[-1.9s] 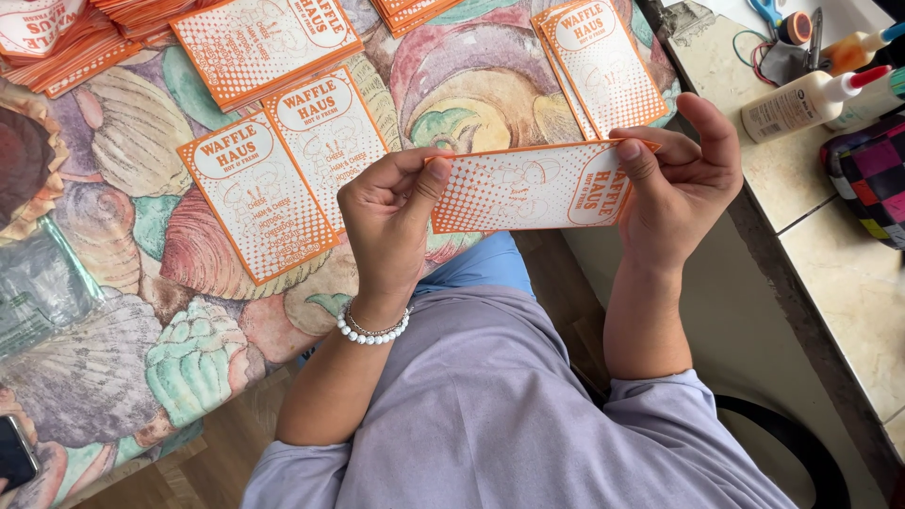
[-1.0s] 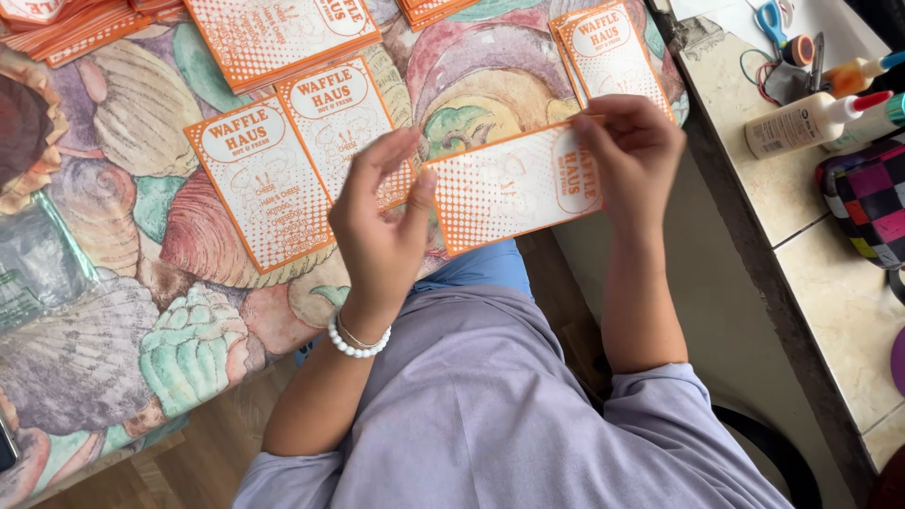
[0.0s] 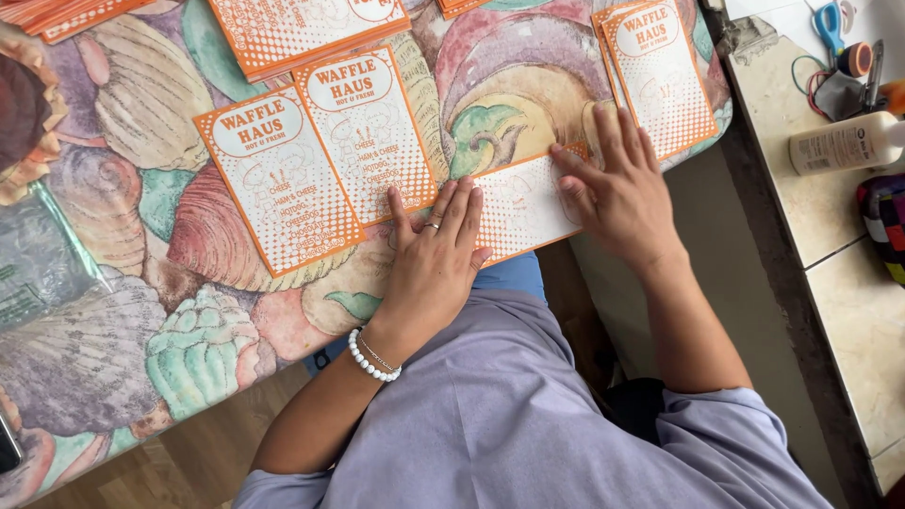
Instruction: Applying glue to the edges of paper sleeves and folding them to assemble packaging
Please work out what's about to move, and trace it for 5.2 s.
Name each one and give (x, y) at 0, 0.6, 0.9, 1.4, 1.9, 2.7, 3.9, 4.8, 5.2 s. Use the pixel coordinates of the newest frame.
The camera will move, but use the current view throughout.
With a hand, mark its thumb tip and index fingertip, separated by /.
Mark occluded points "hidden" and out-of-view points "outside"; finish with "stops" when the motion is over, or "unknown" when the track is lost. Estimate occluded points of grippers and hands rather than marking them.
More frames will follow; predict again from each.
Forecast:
orange and white paper sleeve: (526, 205) (536, 205) (605, 153) (670, 72) (662, 85) stops
orange and white paper sleeve: (366, 136) (366, 136) (366, 136) (366, 136) (366, 136) (431, 130) (515, 119) (522, 105) (517, 112)
white glue bottle with red tip: (843, 144) (843, 144) (843, 144) (843, 144) (843, 144) (843, 144) (843, 144) (843, 165) (629, 232)
left hand: (494, 248)/(479, 192) (520, 256)/(491, 201) (506, 268)/(490, 207) (393, 237)/(375, 189) (424, 241)/(395, 191) (383, 240)/(363, 198) (458, 202)/(471, 150) (467, 197)/(465, 151) (464, 194)/(464, 154)
right hand: (558, 183)/(552, 149) (536, 285)/(539, 246) (613, 198)/(637, 176) (714, 98)/(743, 45) (428, 195)/(462, 146) (493, 155)/(505, 82) (814, 151)/(864, 164) outside/(834, 128) (591, 248)/(647, 199)

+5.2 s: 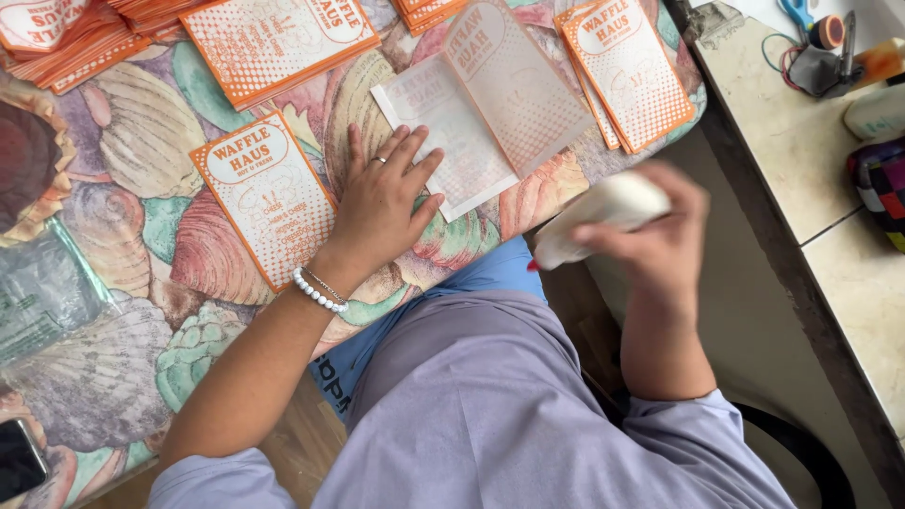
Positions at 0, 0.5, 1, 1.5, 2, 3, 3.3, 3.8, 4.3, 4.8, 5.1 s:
white glue bottle with red tip: (604, 216) (582, 110) (551, 180) (544, 175) (533, 181) (509, 201) (557, 178) (562, 173) (578, 163) (569, 171) (588, 156)
left hand: (445, 195)/(441, 157) (441, 198)/(442, 153) (439, 199)/(441, 154) (443, 205)/(439, 152) (444, 207)/(439, 152) (446, 213)/(505, 136) (445, 216)/(507, 132) (438, 211)/(507, 131) stops
right hand: (570, 235)/(619, 182) (575, 100)/(576, 92) (533, 180)/(566, 158) (524, 175)/(560, 159) (510, 180)/(546, 164) (488, 201)/(525, 180) (539, 171)/(573, 159) (544, 164)/(575, 164) (561, 154)/(592, 152) (553, 161)/(587, 158) (572, 146)/(602, 152)

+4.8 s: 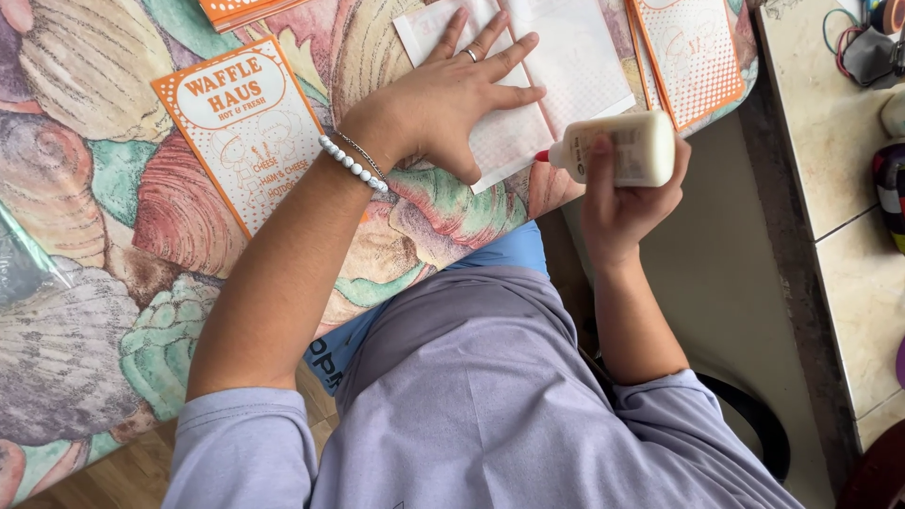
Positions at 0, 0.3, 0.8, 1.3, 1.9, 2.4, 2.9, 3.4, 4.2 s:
white glue bottle with red tip: (617, 150) (640, 135) (746, 118) (743, 130) (707, 123) (585, 185) (571, 191) (572, 188) (665, 134)
left hand: (461, 178)/(546, 92) (460, 178)/(544, 88) (540, 159)/(553, 54) (539, 154)/(533, 100) (509, 161)/(533, 118) (499, 193)/(516, 143) stops
right hand: (607, 139)/(643, 139) (631, 123)/(662, 134) (764, 103)/(746, 113) (786, 109)/(736, 116) (709, 109)/(704, 115) (556, 181)/(593, 169) (547, 185)/(582, 173) (548, 180)/(581, 174) (652, 116)/(681, 142)

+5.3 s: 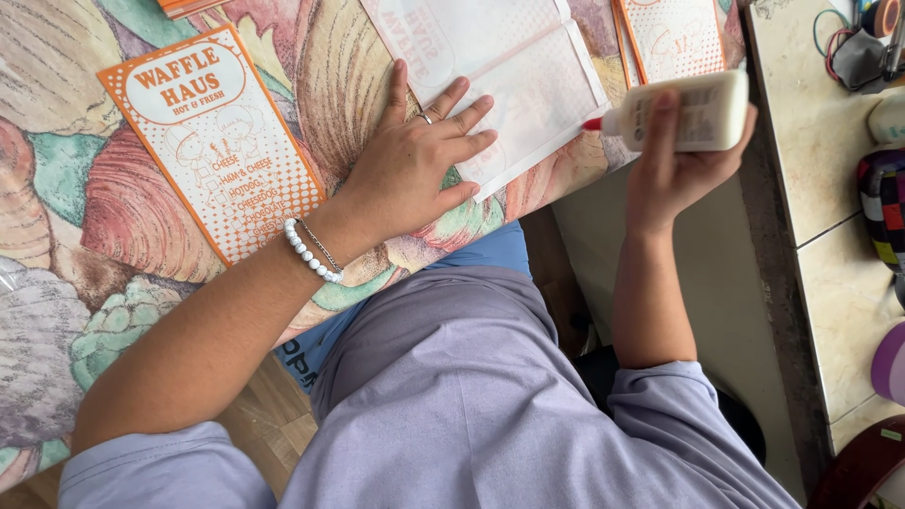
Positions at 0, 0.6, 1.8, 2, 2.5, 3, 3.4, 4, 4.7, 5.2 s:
orange and white paper sleeve: (488, 68) (491, 65) (491, 89) (496, 93) (496, 90) (499, 95) (496, 85) (517, 152) (552, 175) (566, 226)
white glue bottle with red tip: (682, 113) (711, 107) (890, 158) (875, 134) stops
left hand: (475, 192)/(495, 137) (476, 193)/(497, 138) (432, 103)/(417, 6) (454, 102)/outside (454, 109)/outside (461, 111)/(394, 64) (464, 113)/outside (482, 103)/(478, 63) (503, 203)/(486, 186) (538, 213)/(533, 196)
right hand: (670, 94)/(700, 114) (705, 86)/(729, 104) (851, 154)/outside (847, 130)/(888, 132) (837, 126)/outside outside (547, 23)/outside (657, 177)/(684, 81) (594, 172)/(710, 92) (622, 192)/(789, 111)

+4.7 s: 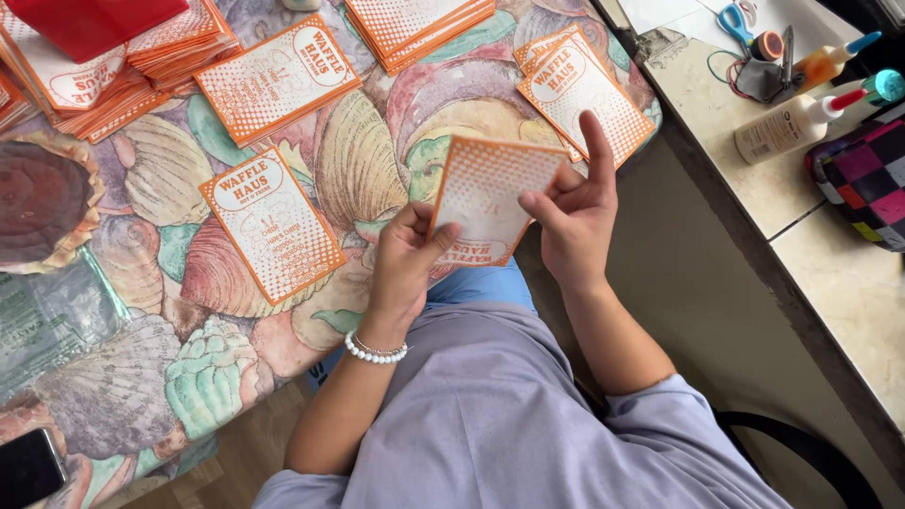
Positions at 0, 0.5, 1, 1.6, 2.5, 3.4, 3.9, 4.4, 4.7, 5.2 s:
orange and white paper sleeve: (492, 201) (481, 222) (445, 241) (430, 222) (470, 218) (441, 206) (458, 200) (571, 184) (575, 94) (582, 72)
left hand: (460, 227)/(447, 218) (449, 210)/(443, 199) (429, 214)/(430, 214) (335, 234)/(337, 190) (387, 202)/(393, 198) (423, 236)/(411, 189) (425, 234)/(409, 186) (477, 236)/(477, 204) (562, 134)/(529, 111) (553, 123)/(512, 85)
right hand: (521, 193)/(592, 122) (527, 196)/(613, 117) (443, 213)/(446, 202) (481, 236)/(487, 151) (537, 175)/(586, 108) (422, 203)/(414, 174) (520, 162)/(519, 137) (578, 189)/(599, 148) (585, 96)/(628, 38) (589, 89)/(601, 38)

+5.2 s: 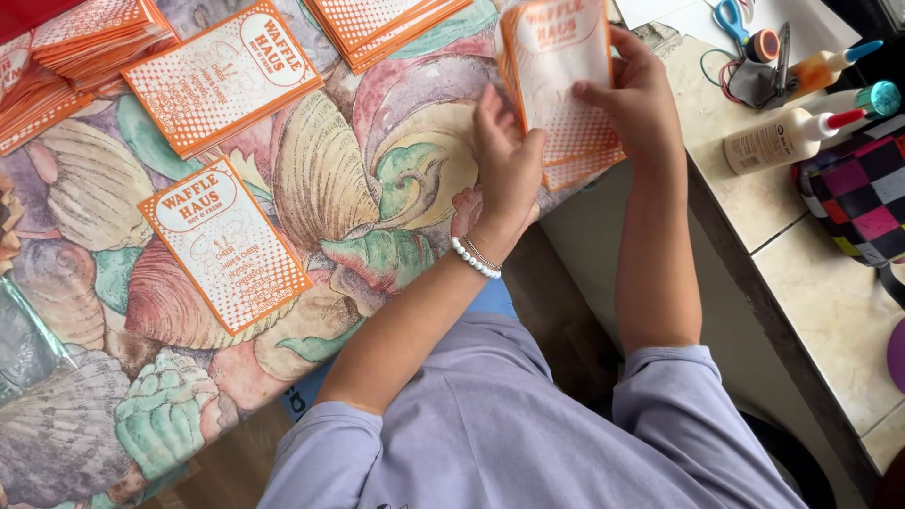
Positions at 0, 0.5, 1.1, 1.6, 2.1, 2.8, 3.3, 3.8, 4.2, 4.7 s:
orange and white paper sleeve: (566, 73) (583, 76) (555, 84) (546, 97) stops
orange and white paper sleeve: (226, 245) (226, 245) (226, 245) (226, 245) (238, 240) (351, 163) (374, 158) (389, 168) (394, 156) (395, 149)
stack of orange and white paper sleeves: (563, 92) (585, 71) (555, 87) (544, 99) stops
left hand: (534, 131)/(490, 85) (561, 126)/(549, 59) (490, 155)/(435, 92) (250, 343)/(199, 297) (293, 335)/(258, 292) (326, 207)/(324, 169) (348, 189)/(337, 165) (349, 218)/(307, 140) (357, 221)/(387, 188) (372, 214)/(399, 166)
right hand: (573, 91)/(587, 33) (587, 116)/(608, 70) (586, 108)/(578, 67) (302, 291)/(297, 240) (284, 304)/(286, 217) (382, 206)/(381, 205) (372, 234)/(380, 224) (471, 152)/(497, 123) (609, 147)/(630, 144) (730, 134)/(777, 130)

